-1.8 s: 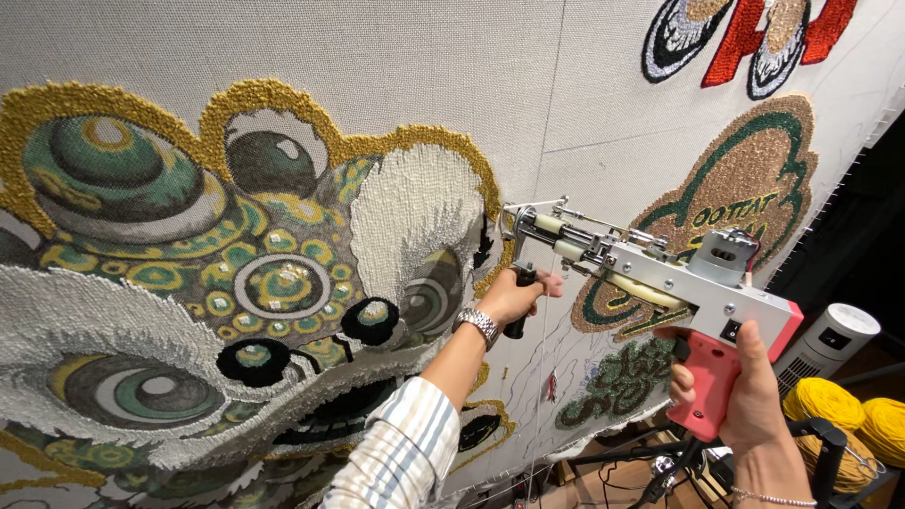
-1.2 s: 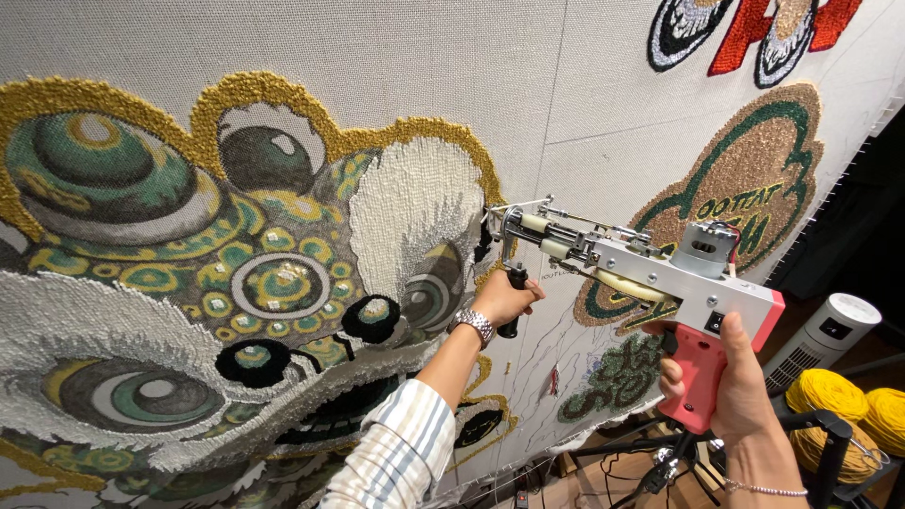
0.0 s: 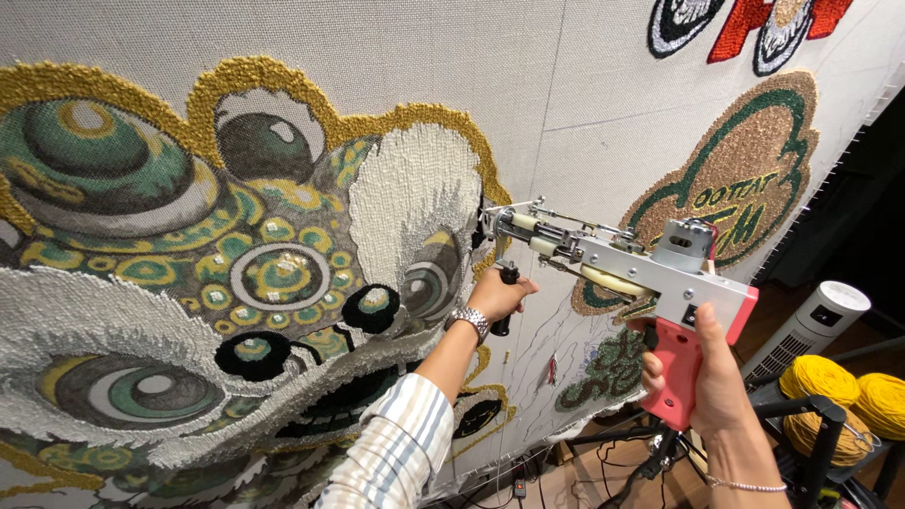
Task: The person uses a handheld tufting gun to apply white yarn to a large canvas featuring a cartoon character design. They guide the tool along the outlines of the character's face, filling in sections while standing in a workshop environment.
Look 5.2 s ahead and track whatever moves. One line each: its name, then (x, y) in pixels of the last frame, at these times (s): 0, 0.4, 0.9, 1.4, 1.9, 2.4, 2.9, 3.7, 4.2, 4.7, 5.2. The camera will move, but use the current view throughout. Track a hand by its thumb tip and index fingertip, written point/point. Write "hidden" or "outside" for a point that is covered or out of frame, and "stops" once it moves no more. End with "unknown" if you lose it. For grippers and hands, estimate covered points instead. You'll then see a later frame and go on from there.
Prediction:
silver and pink tufting gun: (636, 276) (608, 267) (559, 279) (560, 275) (560, 272) (562, 263) (561, 261) (567, 254) (580, 251) (660, 250) (654, 264)
left hand: (536, 286)/(530, 290) (513, 270)/(510, 271) (478, 254)/(468, 268) (476, 248)/(464, 264) (475, 242)/(463, 258) (474, 234)/(463, 249) (471, 234)/(461, 250) (476, 226)/(464, 250) (498, 232)/(491, 242) (556, 253)/(560, 259) (549, 260)/(552, 263)
right hand: (707, 306)/(639, 325) (656, 300)/(621, 317) (565, 314)/(552, 324) (575, 306)/(556, 328) (567, 303)/(557, 318) (569, 294)/(552, 310) (572, 290)/(556, 312) (581, 288)/(560, 306) (603, 286)/(571, 300) (742, 293)/(679, 290) (743, 302)/(660, 306)

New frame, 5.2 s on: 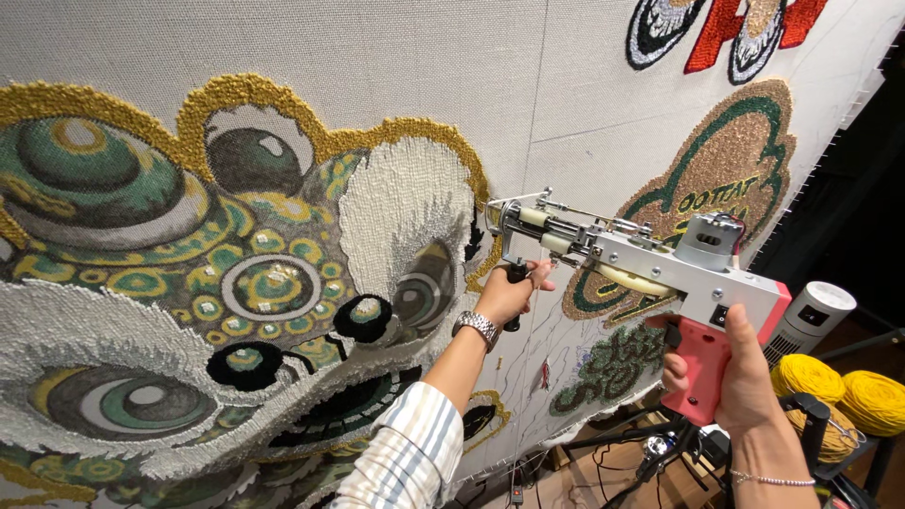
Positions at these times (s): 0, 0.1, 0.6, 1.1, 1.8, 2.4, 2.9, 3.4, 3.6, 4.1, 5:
silver and pink tufting gun: (653, 269) (649, 268) (638, 265) (623, 255) (643, 265) (647, 275) (635, 264) (597, 264) (596, 272) (641, 273) (645, 276)
left hand: (548, 267)/(551, 269) (543, 271)/(548, 273) (539, 280)/(526, 291) (533, 264)/(529, 268) (532, 272)/(536, 274) (535, 279)/(539, 282) (526, 273)/(530, 278) (514, 259)/(511, 268) (520, 262)/(515, 266) (532, 275)/(536, 280) (538, 273)/(538, 283)
right hand: (744, 306)/(661, 311) (738, 307)/(661, 312) (723, 299)/(651, 317) (694, 284)/(623, 312) (729, 298)/(649, 320) (738, 309)/(646, 329) (720, 298)/(651, 321) (635, 297)/(610, 304) (633, 305)/(611, 308) (724, 306)/(638, 326) (729, 310)/(641, 328)

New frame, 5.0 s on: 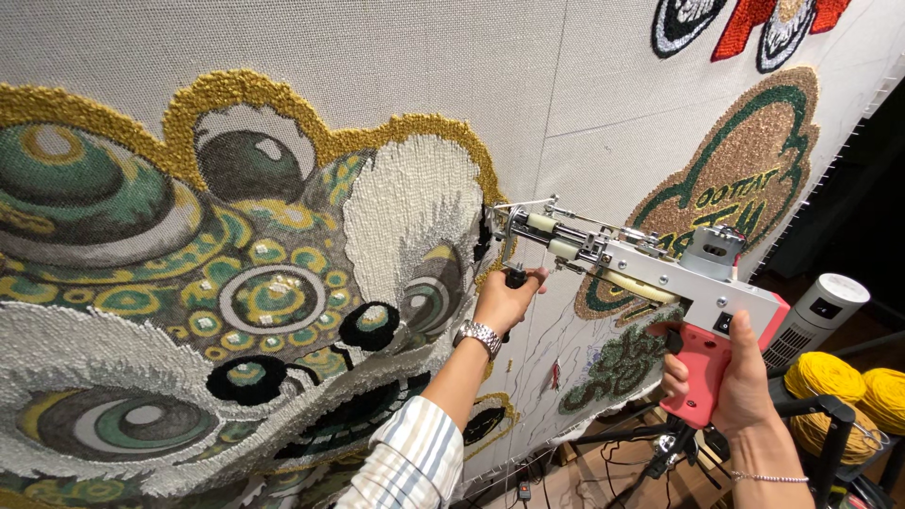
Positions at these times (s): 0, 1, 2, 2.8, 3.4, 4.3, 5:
silver and pink tufting gun: (656, 276) (652, 276) (643, 274) (585, 280) (569, 280) (584, 265) (630, 261)
left hand: (544, 273)/(544, 282) (541, 271)/(541, 279) (540, 269)/(537, 275) (513, 252)/(507, 254) (504, 243)/(498, 252) (504, 238)/(499, 240) (538, 246)/(539, 245)
right hand: (747, 313)/(653, 329) (741, 313)/(648, 332) (726, 315)/(641, 336) (603, 319)/(589, 327) (586, 315)/(581, 329) (601, 303)/(588, 315) (687, 304)/(638, 310)

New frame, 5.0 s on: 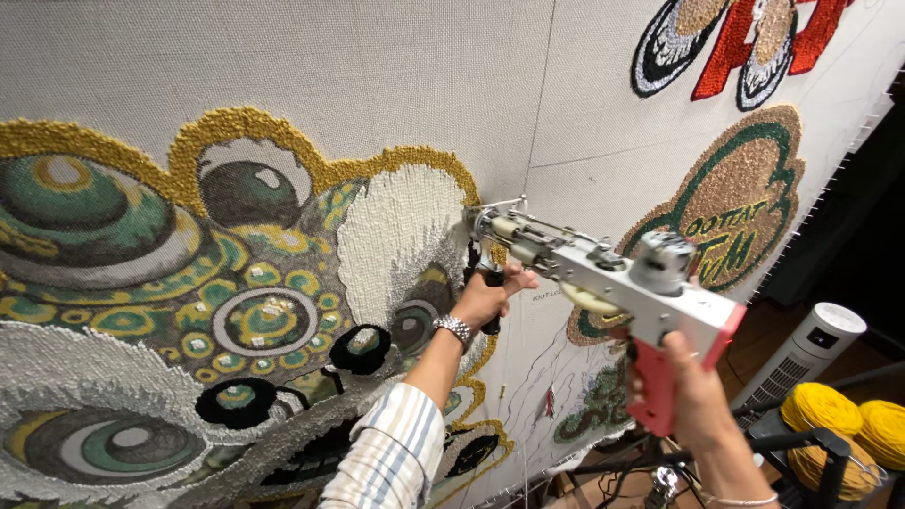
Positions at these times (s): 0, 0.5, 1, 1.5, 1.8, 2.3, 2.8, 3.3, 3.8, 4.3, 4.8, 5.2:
silver and pink tufting gun: (619, 293) (691, 307) (657, 309) (647, 310) (648, 313) (657, 309) (646, 302) (652, 308) (652, 305) (620, 289) (569, 297) (564, 291)
left hand: (530, 275)/(532, 274) (569, 302)/(564, 310) (549, 313)/(551, 319) (540, 319)/(543, 328) (544, 317)/(542, 329) (544, 307)/(544, 313) (536, 310)/(537, 319) (544, 312)/(539, 327) (547, 308)/(540, 323) (529, 289)/(520, 304) (502, 273)/(502, 277) (498, 261)/(497, 266)
right hand: (674, 337)/(628, 342) (803, 356)/(683, 356) (756, 350)/(657, 364) (740, 348)/(647, 366) (741, 351)/(647, 369) (754, 352)/(655, 365) (741, 343)/(644, 361) (747, 351)/(648, 365) (748, 347)/(650, 366) (691, 328)/(637, 351) (585, 338)/(575, 352) (577, 330)/(572, 345)

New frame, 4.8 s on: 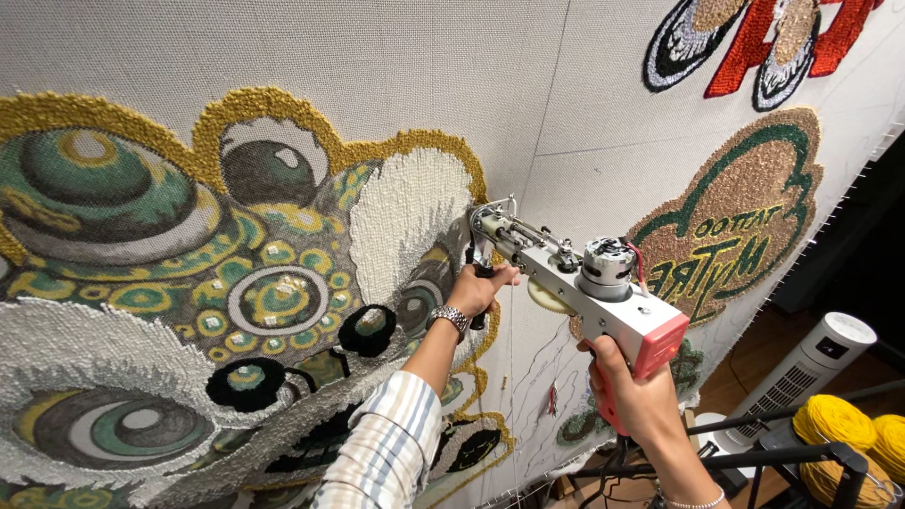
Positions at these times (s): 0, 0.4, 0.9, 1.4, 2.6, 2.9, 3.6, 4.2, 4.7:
silver and pink tufting gun: (583, 297) (578, 291) (601, 293) (701, 302) (747, 331) (755, 342) (758, 386) (757, 394) (744, 390)
left hand: (514, 270)/(513, 274) (511, 258)/(509, 263) (526, 263)/(518, 263) (569, 291)/(585, 292) (502, 184)/(493, 219) (484, 158)/(505, 177) (512, 280)/(502, 221) (524, 284)/(514, 287) (548, 337)/(537, 335)
right hand: (601, 339)/(589, 353) (593, 331)/(586, 346) (626, 335)/(615, 337) (823, 362)/(705, 337) (874, 401)/(738, 387) (891, 416)/(753, 395) (886, 452)/(761, 446) (885, 462)/(761, 456) (859, 449)/(753, 442)

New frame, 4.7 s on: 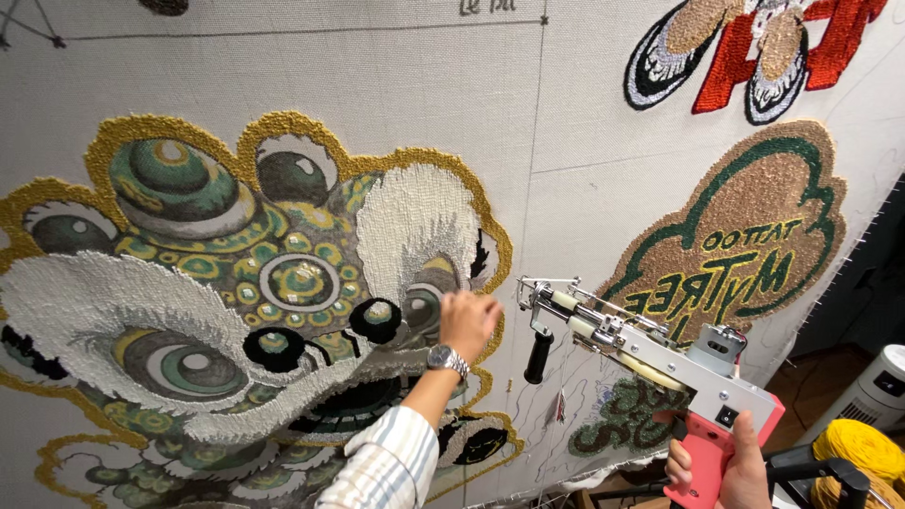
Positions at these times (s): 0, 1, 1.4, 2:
silver and pink tufting gun: (662, 359) (631, 359) (638, 361) (623, 354)
left hand: (500, 306)/(495, 307) (537, 356)/(531, 366) (541, 365)/(542, 361) (533, 355)/(534, 355)
right hand: (749, 410)/(671, 408) (736, 396)/(642, 412) (747, 401)/(651, 413) (727, 392)/(635, 412)

